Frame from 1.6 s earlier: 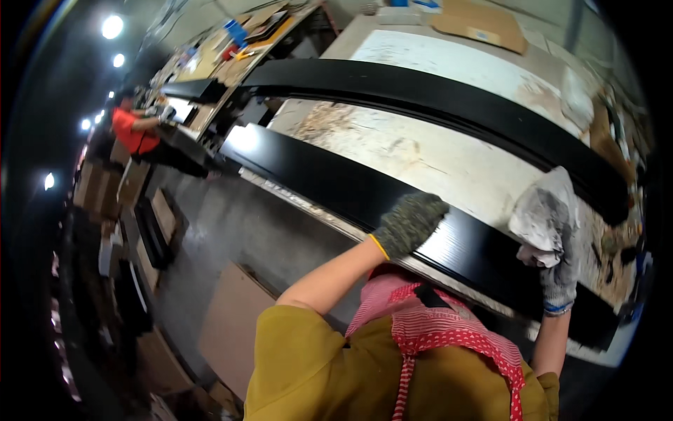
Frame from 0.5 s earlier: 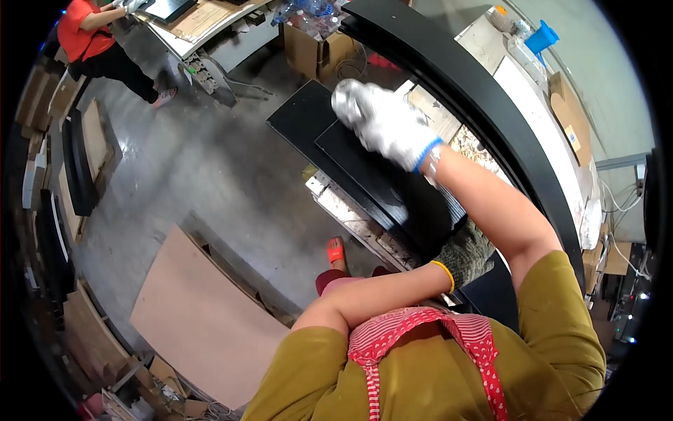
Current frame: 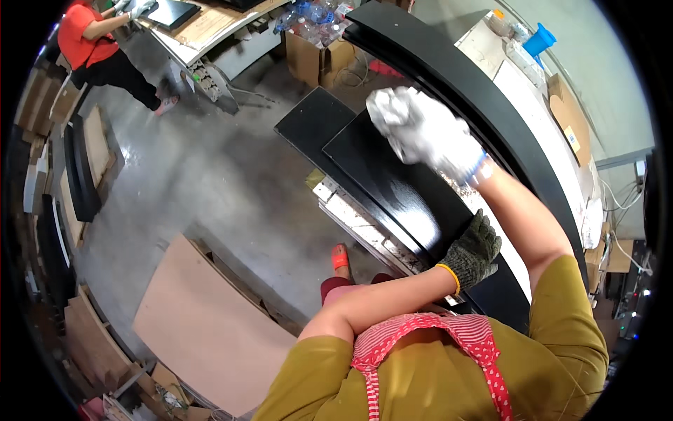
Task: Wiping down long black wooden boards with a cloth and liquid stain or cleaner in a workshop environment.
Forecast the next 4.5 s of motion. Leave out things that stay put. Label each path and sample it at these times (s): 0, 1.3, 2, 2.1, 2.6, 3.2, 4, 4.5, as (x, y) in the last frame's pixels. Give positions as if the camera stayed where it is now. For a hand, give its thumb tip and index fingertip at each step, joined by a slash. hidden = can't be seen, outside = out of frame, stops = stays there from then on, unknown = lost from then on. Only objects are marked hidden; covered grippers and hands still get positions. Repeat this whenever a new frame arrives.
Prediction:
stained white cloth: (393, 118) (368, 151) (378, 112) (371, 102) (372, 115) (359, 114) (350, 157) (317, 130)
left hand: (496, 265)/(498, 234) (473, 259)/(466, 245) (502, 250)/(507, 237) (503, 256)/(508, 238) (498, 259)/(497, 247) (499, 265)/(500, 242) (476, 260)/(481, 245) (497, 263)/(501, 248)
right hand: (376, 129)/(379, 124) (371, 167)/(365, 141) (366, 116)/(373, 96) (370, 106)/(374, 94) (370, 119)/(367, 105) (364, 129)/(363, 118) (359, 177)/(340, 161) (322, 149)/(315, 138)

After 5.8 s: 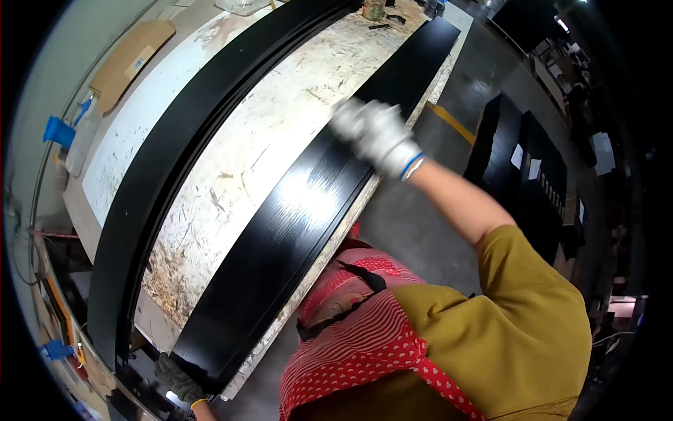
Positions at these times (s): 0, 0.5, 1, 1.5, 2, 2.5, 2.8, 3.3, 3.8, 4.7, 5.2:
stained white cloth: (349, 119) (346, 100) (382, 85) (418, 41) (439, 29) (437, 29) (416, 52) (418, 27) (425, 42) (446, 8) (350, 24)
left hand: (166, 363)/(160, 354) (247, 255)/(231, 237) (237, 256)/(223, 243) (263, 202)/(253, 203) (269, 197)/(263, 196) (281, 168)/(271, 175) (321, 107)/(302, 104) (344, 102)/(330, 101) (342, 101)/(327, 102) (363, 94)/(339, 75) (330, 57)/(305, 33)
right hand: (351, 132)/(342, 127) (334, 116)/(337, 118) (364, 108)/(364, 103) (386, 60)/(390, 63) (413, 44)/(414, 46) (409, 50)/(404, 46) (396, 74)/(392, 72) (396, 41)/(397, 46) (409, 67)/(405, 65) (419, 17)/(416, 22) (388, 17)/(385, 17)

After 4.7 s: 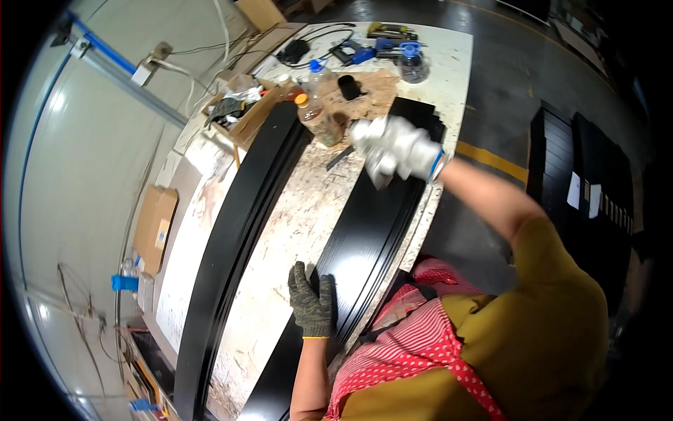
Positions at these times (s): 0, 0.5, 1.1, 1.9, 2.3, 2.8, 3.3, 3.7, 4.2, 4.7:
stained white cloth: (373, 149) (265, 251) (322, 196) (314, 196) stops
small black applicator pad: hidden hidden (366, 91) (375, 88) (372, 82) (349, 85) stops
left hand: (326, 279)/(298, 265) (280, 256)/(242, 249) (330, 164)/(317, 154) (334, 99)/(335, 100) (319, 104)/(323, 107) (323, 108)/(327, 110) (330, 109)/(333, 111) (332, 96)/(333, 97) (339, 107)/(339, 91) (340, 108)/(341, 87)
right hand: (366, 144)/(367, 150) (345, 136)/(346, 129) (366, 95)/(365, 99) (392, 86)/(381, 93) (366, 73)/(363, 81) (360, 82)/(355, 90) (365, 81)/(358, 87) (366, 80)/(359, 87) (364, 80)/(357, 85) (365, 77)/(355, 80)

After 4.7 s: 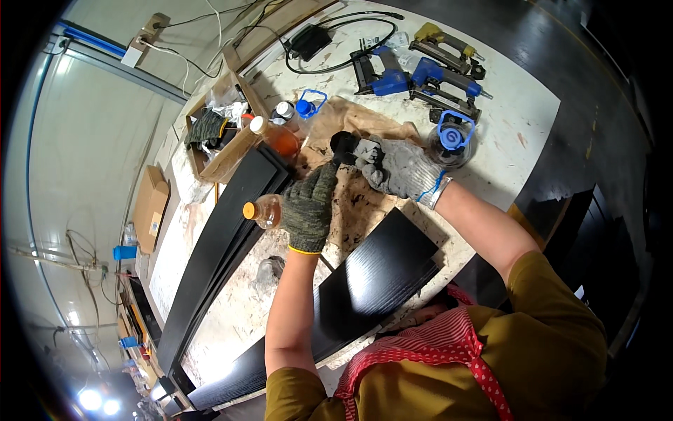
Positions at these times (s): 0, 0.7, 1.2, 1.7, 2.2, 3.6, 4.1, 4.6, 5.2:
long black wooden board: (316, 328) (316, 328) (316, 328) (316, 328) (316, 328) (299, 333) (300, 317) (290, 338) (270, 351)
small black applicator pad: (350, 149) (346, 148) (342, 132) (368, 152) (411, 190) (420, 284) (408, 294) (338, 345) (295, 372)
black-stained stirring stick: (336, 158) (334, 156) (327, 148) (335, 144) (327, 143) (327, 143) hidden hidden hidden
left hand: (324, 191)/(331, 165) (323, 182)/(330, 155) (320, 151)/(319, 152) (332, 145)/(324, 148) (283, 295)/(288, 286) (234, 337)/(227, 328) (218, 357)/(215, 354) (221, 357)/(217, 352) (205, 377)/(200, 370)
right hand: (377, 141)/(360, 145) (364, 145)/(355, 148) (344, 138)/(348, 127) (394, 161)/(373, 158) (415, 200)/(405, 178) (415, 296)/(425, 282) (406, 306)/(417, 293) (339, 353)/(342, 347) (298, 378)/(298, 374)

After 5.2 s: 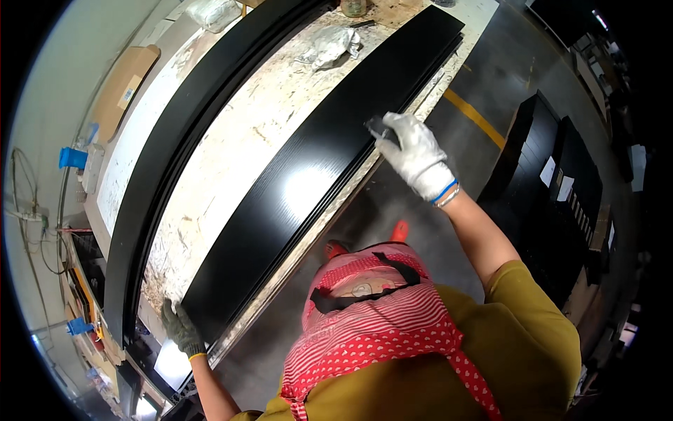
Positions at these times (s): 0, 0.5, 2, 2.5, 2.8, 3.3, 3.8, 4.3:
long black wooden board: (294, 189) (281, 217) (204, 316) (191, 353) (185, 355) (163, 377) (166, 370) (165, 370)
small black applicator pad: (377, 128) (335, 183) (215, 338) (203, 359) (184, 386) (167, 374) (155, 361) (145, 350)
left hand: (177, 307)/(168, 301) (177, 316)/(170, 311) (166, 359)/(157, 348) (165, 357)/(163, 345) (169, 357)/(165, 343) (167, 379)/(162, 373) (211, 393)/(200, 375) (211, 391)/(201, 375)
right hand: (380, 147)/(384, 126) (341, 201)/(342, 185) (219, 349)/(221, 343) (208, 366)/(203, 359) (192, 391)/(190, 386) (177, 383)/(167, 373) (175, 388)/(174, 388) (149, 355)/(146, 349)

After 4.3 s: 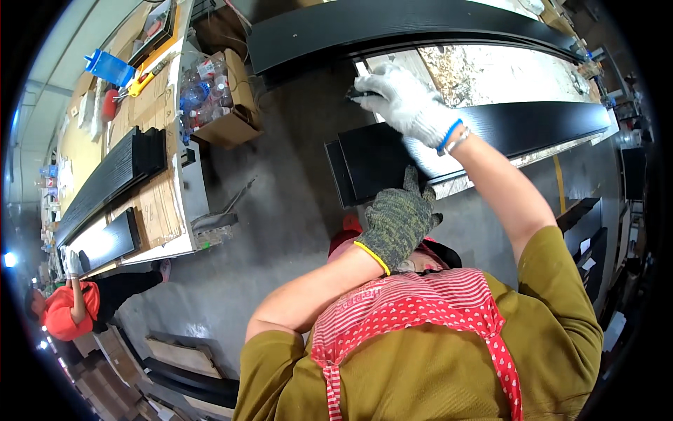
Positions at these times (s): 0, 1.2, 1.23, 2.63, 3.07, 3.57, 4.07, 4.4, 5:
long black wooden board: (510, 126) (467, 124) stops
small black applicator pad: (357, 94) hidden hidden hidden hidden (603, 100) (585, 78) (595, 93) (595, 96)
left hand: (434, 220)/(421, 190) (461, 147)/(439, 128) (458, 147)/(435, 127) (449, 145)/(431, 125) (473, 142)/(456, 127) (496, 136)/(486, 130) (530, 143)/(519, 135) (564, 117)/(558, 105) (576, 94)/(572, 79)
right hand: (360, 104)/(356, 95) (523, 102)/(519, 96) (527, 101)/(523, 95) (601, 106)/(601, 106) (602, 108)/(600, 104) (602, 98)/(601, 97) (586, 79)/(587, 79) (599, 88)/(597, 84) (601, 117)/(599, 109)

